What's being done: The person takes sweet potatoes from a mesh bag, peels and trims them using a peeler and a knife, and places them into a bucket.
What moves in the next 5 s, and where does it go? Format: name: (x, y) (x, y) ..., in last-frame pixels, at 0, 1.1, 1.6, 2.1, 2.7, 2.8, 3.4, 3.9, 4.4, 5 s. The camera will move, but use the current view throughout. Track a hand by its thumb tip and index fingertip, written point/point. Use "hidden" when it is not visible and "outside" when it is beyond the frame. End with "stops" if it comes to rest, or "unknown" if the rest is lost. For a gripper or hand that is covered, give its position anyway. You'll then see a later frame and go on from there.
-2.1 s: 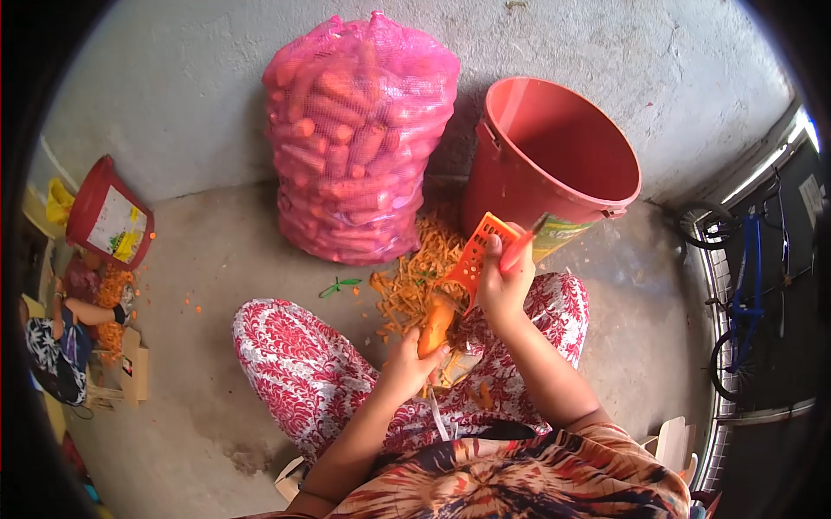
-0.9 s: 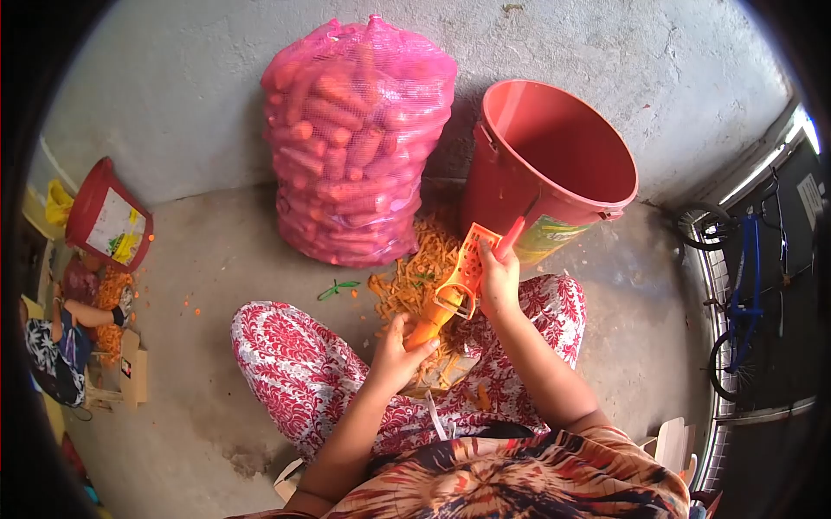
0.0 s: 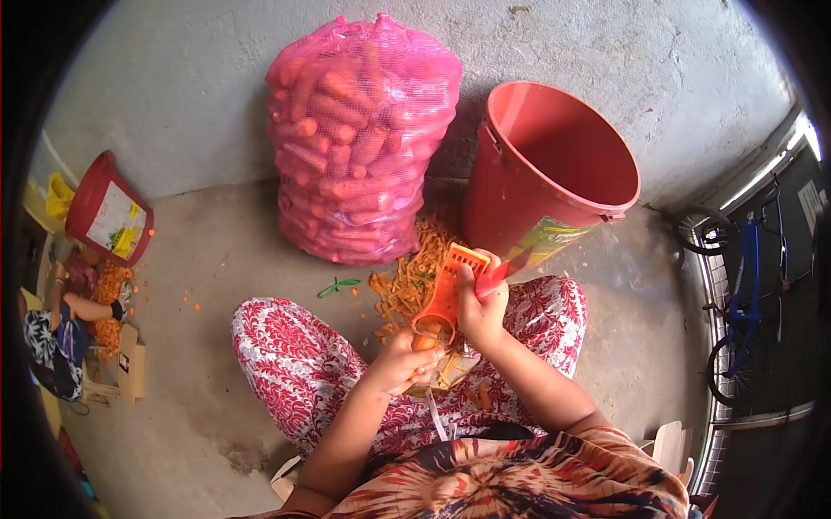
small orange sweet potato (carrot-like): (426, 337) (433, 333) (434, 327) (435, 323) (432, 324) (432, 322) (407, 332) (387, 303) (392, 308) (396, 316)
orange plastic peeler-grater: (449, 291) (456, 281) (501, 244) (493, 241) (471, 260) (471, 257) (476, 269) (448, 351) stops
red-handled knife: (501, 271) (501, 254) (541, 229) (532, 228) (518, 236) (519, 231) (521, 236) (430, 312) (433, 313) (430, 322)
left hand: (440, 355)/(441, 332) (448, 353)/(445, 336) (444, 356)/(437, 335) (444, 354)/(443, 339) (437, 346)/(441, 339) (437, 345)/(443, 337) (382, 316)/(414, 329) (397, 316)/(386, 306) (402, 318)/(388, 307) (405, 329)/(398, 316)
right hand: (461, 268)/(468, 257) (469, 258)/(473, 254) (517, 225)/(518, 224) (510, 223)/(515, 227) (487, 239)/(486, 236) (489, 233)/(490, 231) (487, 239)/(489, 235) (436, 335)/(435, 323) (436, 334)/(435, 324) (433, 340)/(432, 333)

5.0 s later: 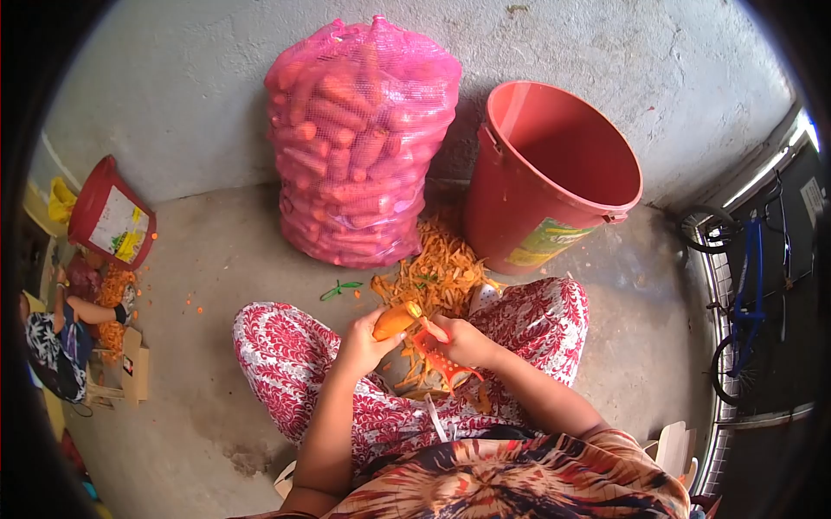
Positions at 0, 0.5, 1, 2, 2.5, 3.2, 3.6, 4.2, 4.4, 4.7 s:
small orange sweet potato (carrot-like): (395, 320) (397, 321) (399, 325) (405, 332) (390, 315) (397, 321) (398, 346) (448, 287) (587, 159) (568, 144)
orange plastic peeler-grater: (444, 358) (443, 356) (441, 354) (442, 342) (444, 349) (444, 351) (446, 355) (440, 345) (440, 347) (458, 328)
red-handled knife: (430, 326) (431, 325) (431, 324) (439, 303) (433, 317) (433, 323) (436, 327) (442, 322) (428, 314) (452, 283)
left hand: (404, 334)/(397, 320) (399, 330)/(388, 318) (405, 335)/(397, 325) (414, 346)/(408, 309) (399, 335)/(393, 300) (402, 337)/(404, 317) (404, 358)/(415, 350) (453, 303)/(445, 300) (577, 180)/(574, 141) (551, 43)/(546, 15)
right hand: (432, 344)/(432, 337) (430, 344)/(429, 337) (432, 340)/(430, 333) (438, 322)/(437, 316) (436, 336)/(435, 330) (435, 342)/(431, 335) (440, 344)/(431, 336) (436, 336)/(433, 338) (431, 336)/(427, 339) (444, 312)/(440, 315)

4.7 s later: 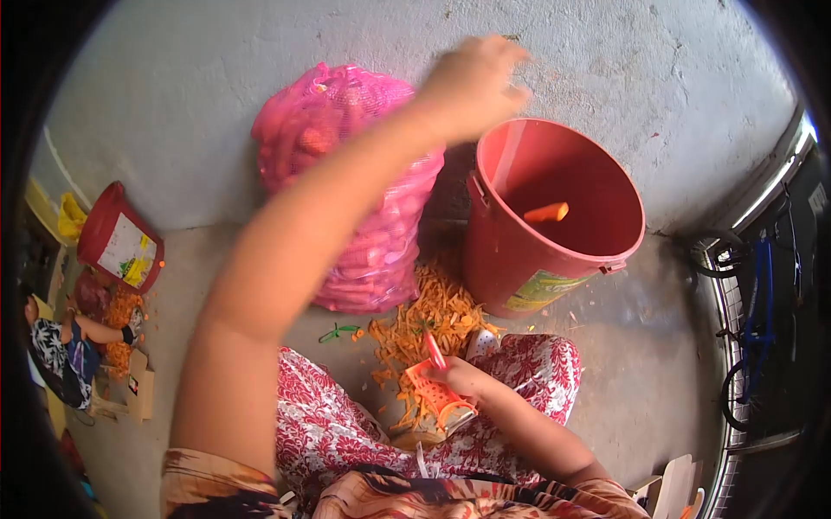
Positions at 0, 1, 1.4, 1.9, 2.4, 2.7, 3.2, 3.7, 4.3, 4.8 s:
large orange sweet potato (carrot-like): hidden hidden hidden (354, 45) (355, 299) (400, 370) (415, 411) (428, 421) (414, 423) (428, 433)
orange plastic peeler-grater: (436, 392) (435, 310) (444, 312) (448, 309) (455, 318) (464, 331) (411, 379) (466, 326) (414, 394) (500, 297)
red-handled knife: (432, 348) (418, 273) (426, 277) (435, 273) (470, 278) (514, 280) (449, 332) (508, 290) (470, 353) (556, 276)
left hand: (526, 92)/(521, 56) (401, 112)/(403, 112) (403, 118)/(399, 120) (346, 36)/(335, 43) (327, 265)/(358, 272) (383, 338)/(409, 339) (405, 369)/(425, 370) (415, 390)/(450, 400) (399, 368)/(424, 370) (415, 395)/(446, 419)
right hand: (422, 377)/(420, 378) (429, 292)/(429, 288) (438, 294)/(438, 289) (444, 292)/(443, 287) (453, 292)/(452, 294) (476, 296)/(467, 296) (420, 343)/(422, 340) (485, 306)/(489, 300) (428, 357)/(430, 348) (529, 271)/(527, 277)

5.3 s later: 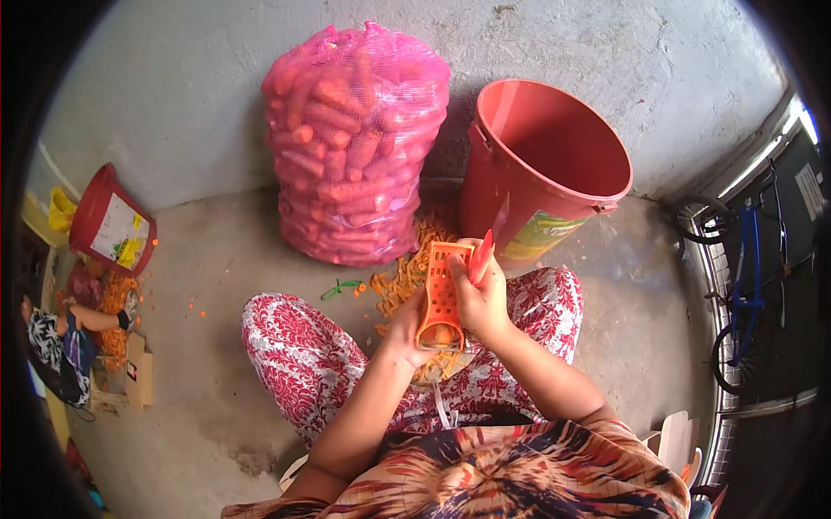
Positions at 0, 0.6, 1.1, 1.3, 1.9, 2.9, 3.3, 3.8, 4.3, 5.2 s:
orange plastic peeler-grater: (443, 293) (507, 220) (447, 293) (467, 259) (444, 294) (444, 294) (494, 225) (445, 293) (488, 232) (480, 241)
red-handled knife: (487, 247) (563, 190) (488, 250) (510, 220) (488, 252) (488, 251) (535, 202) (490, 250) (532, 202) (528, 208)
left hand: (427, 284)/(448, 281) (432, 300)/(463, 312) (426, 287)/(450, 286) (433, 297)/(462, 311) (421, 286)/(448, 285) (421, 284)/(446, 281) (429, 306)/(459, 314) (423, 284)/(447, 284) (426, 301)/(453, 313) (425, 304)/(451, 313)
right hand: (451, 258)/(455, 251) (527, 193)/(526, 196) (453, 261)/(456, 254) (483, 230)/(484, 231) (455, 264)/(457, 257) (455, 260)/(457, 254) (513, 201)/(512, 206) (459, 260)/(459, 253) (505, 211)/(505, 212) (498, 215)/(496, 215)

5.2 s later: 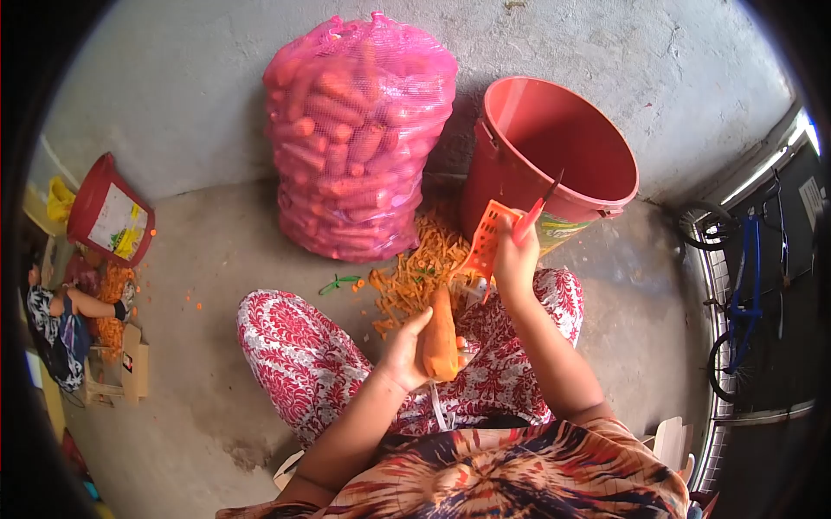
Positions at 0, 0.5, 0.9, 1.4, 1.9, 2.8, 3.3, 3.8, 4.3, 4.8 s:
large orange sweet potato (carrot-like): (440, 335) (440, 348) (436, 339) (444, 341) (434, 343) (438, 349) (434, 346) (432, 330) (404, 313) (395, 311)
orange plastic peeler-grater: (484, 244) (452, 294) (472, 262) (471, 264) (452, 296) (444, 306) (444, 297) (478, 242) (482, 285) (454, 317)
red-handled knife: (535, 211) (495, 254) (525, 217) (515, 229) (501, 252) (483, 260) (485, 250) (516, 208) (523, 239) (482, 273)
left hand: (426, 307)/(451, 317) (424, 303)/(450, 307) (426, 306)/(451, 315) (430, 311)/(454, 323) (419, 301)/(448, 303) (421, 303)/(446, 302) (418, 300)/(446, 303) (426, 312)/(445, 318) (392, 291)/(412, 298) (370, 295)/(384, 293)
right hand: (503, 217)/(502, 217) (467, 265)/(469, 265) (488, 228)/(489, 226) (488, 237)/(488, 239) (466, 261)/(466, 255) (455, 272)/(456, 267) (460, 263)/(462, 261) (491, 214)/(491, 217) (492, 250)/(493, 250) (457, 288)/(448, 290)

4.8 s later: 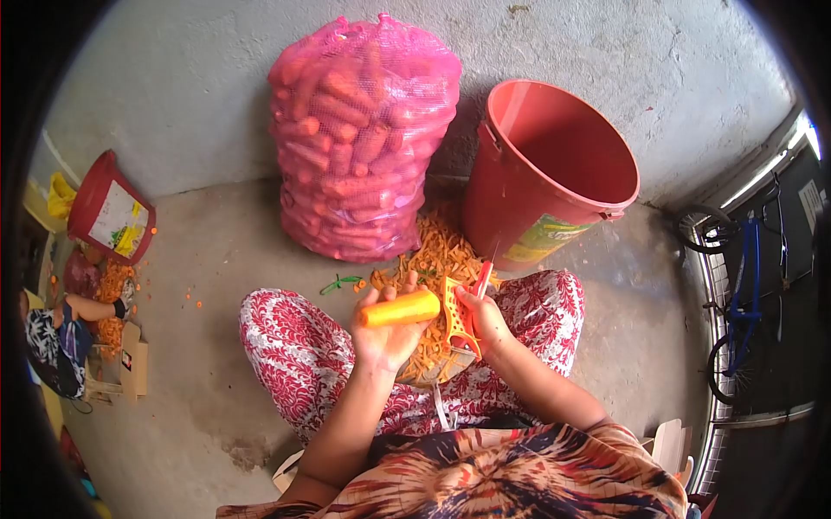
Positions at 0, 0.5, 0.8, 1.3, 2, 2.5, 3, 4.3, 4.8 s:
large orange sweet potato (carrot-like): (400, 310) (413, 329) (406, 307) (404, 301) (408, 301) (400, 325) (412, 320) (420, 345) (416, 317)
orange plastic peeler-grater: (457, 317) (470, 314) (461, 350) (457, 355) (455, 358) (457, 354) (456, 345) (460, 333) (465, 343)
red-handled knife: (486, 274) (483, 276) (443, 312) (438, 313) (436, 315) (434, 319) (440, 304) (457, 282) (450, 304)
left hand: (375, 295)/(390, 293) (434, 338)/(429, 312) (417, 321)/(405, 293) (413, 314)/(401, 284) (409, 313)/(400, 283) (410, 345)/(417, 320) (427, 346)/(428, 318) (433, 331)/(429, 310) (430, 331)/(420, 309)
right hand: (461, 288)/(452, 291) (470, 289)/(471, 284) (455, 333)/(455, 322) (446, 336)/(443, 325) (446, 335)/(444, 327) (450, 335)/(450, 324) (443, 327)/(448, 319) (448, 311)/(445, 313) (460, 327)/(460, 317)

